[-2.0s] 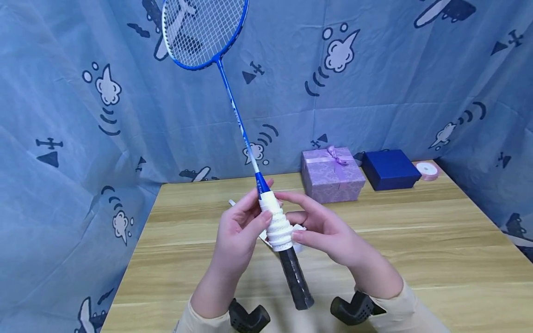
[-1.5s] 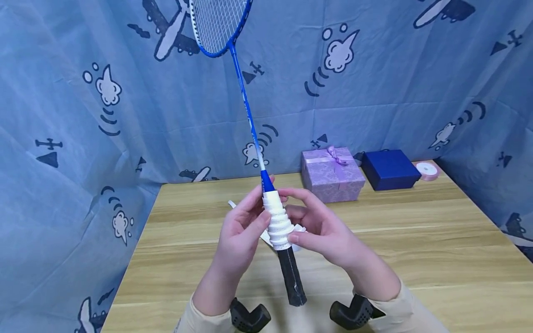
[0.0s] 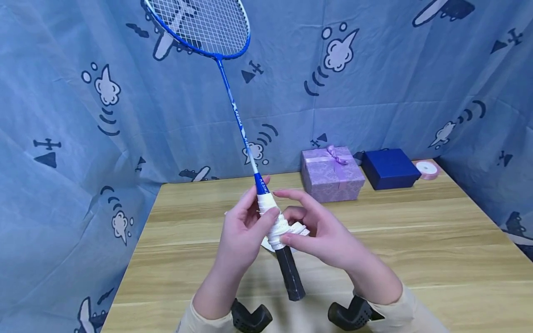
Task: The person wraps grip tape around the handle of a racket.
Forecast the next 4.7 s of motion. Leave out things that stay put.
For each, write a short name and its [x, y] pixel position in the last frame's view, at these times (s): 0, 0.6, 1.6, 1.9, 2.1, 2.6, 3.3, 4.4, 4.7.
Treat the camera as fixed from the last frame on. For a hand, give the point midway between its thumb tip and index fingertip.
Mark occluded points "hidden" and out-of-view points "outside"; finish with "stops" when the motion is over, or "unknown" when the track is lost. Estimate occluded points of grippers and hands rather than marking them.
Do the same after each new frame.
blue badminton racket: [237, 117] [238, 117] [231, 110] [226, 114] [223, 113] [216, 116] [224, 116] [241, 111] [241, 110]
white grip tape: [279, 228] [273, 230] [277, 224] [276, 222] [273, 222] [270, 221] [274, 224] stops
left hand: [281, 193] [274, 194] [277, 191] [272, 189] [270, 188] [266, 186] [270, 188] [278, 193] [274, 192]

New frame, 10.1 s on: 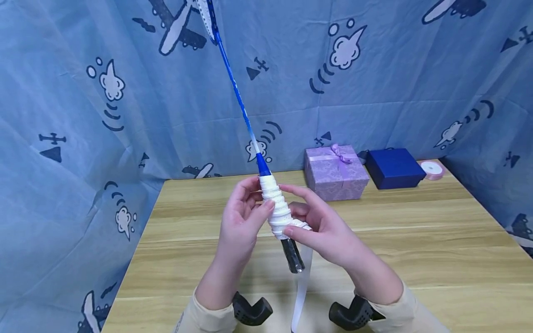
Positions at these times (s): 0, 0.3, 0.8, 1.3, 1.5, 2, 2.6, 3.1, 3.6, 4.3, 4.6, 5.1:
blue badminton racket: [238, 96] [244, 97] [238, 99] [228, 100] [227, 100] [244, 98] [250, 95] [261, 88] [258, 84] [245, 83] stops
left hand: [279, 190] [280, 191] [277, 189] [275, 187] [274, 187] [283, 191] [284, 196] [283, 191] [290, 191] [285, 189] stops

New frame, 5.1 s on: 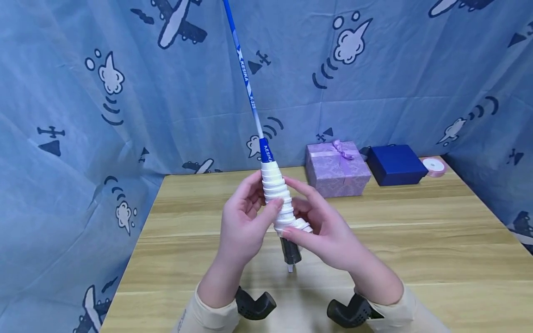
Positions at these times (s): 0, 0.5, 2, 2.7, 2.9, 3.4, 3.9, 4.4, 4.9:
blue badminton racket: [246, 76] [255, 71] [249, 69] [245, 69] [251, 69] [247, 67] [253, 66] [259, 65] [225, 69]
white grip tape: [285, 212] [280, 210] [281, 209] [284, 207] [282, 201] [280, 202] [280, 202] [279, 198] [275, 199]

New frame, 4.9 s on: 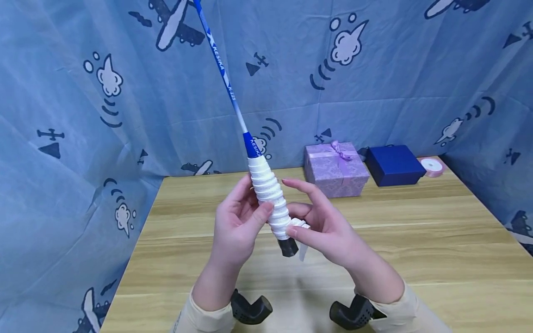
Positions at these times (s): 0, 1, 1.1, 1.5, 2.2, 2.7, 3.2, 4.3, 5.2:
blue badminton racket: [222, 70] [243, 67] [242, 67] [236, 65] [239, 64] [231, 64] [221, 67] [237, 61] [212, 68]
right hand: [294, 205] [288, 211] [290, 209] [294, 210] [292, 214] [289, 211] [290, 215] [291, 209] [291, 214]

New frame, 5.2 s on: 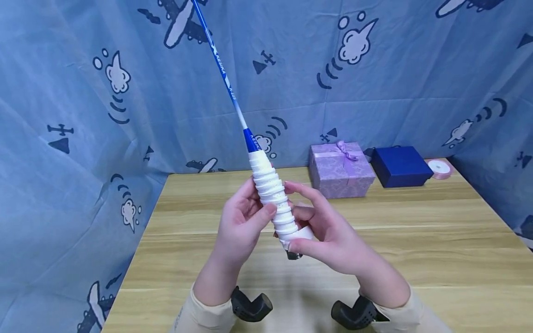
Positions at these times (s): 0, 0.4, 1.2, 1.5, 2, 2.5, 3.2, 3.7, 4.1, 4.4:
blue badminton racket: [220, 65] [237, 63] [234, 64] [221, 66] [235, 63] [205, 69] [214, 66] [217, 70] [203, 66] [200, 67]
white grip tape: [274, 198] [276, 198] [276, 198] [271, 197] [272, 202] [266, 195] [267, 200] [267, 196] [264, 197] [263, 199]
left hand: [285, 188] [290, 192] [289, 189] [286, 190] [282, 186] [281, 186] [278, 179] [284, 187] [278, 184] [275, 181]

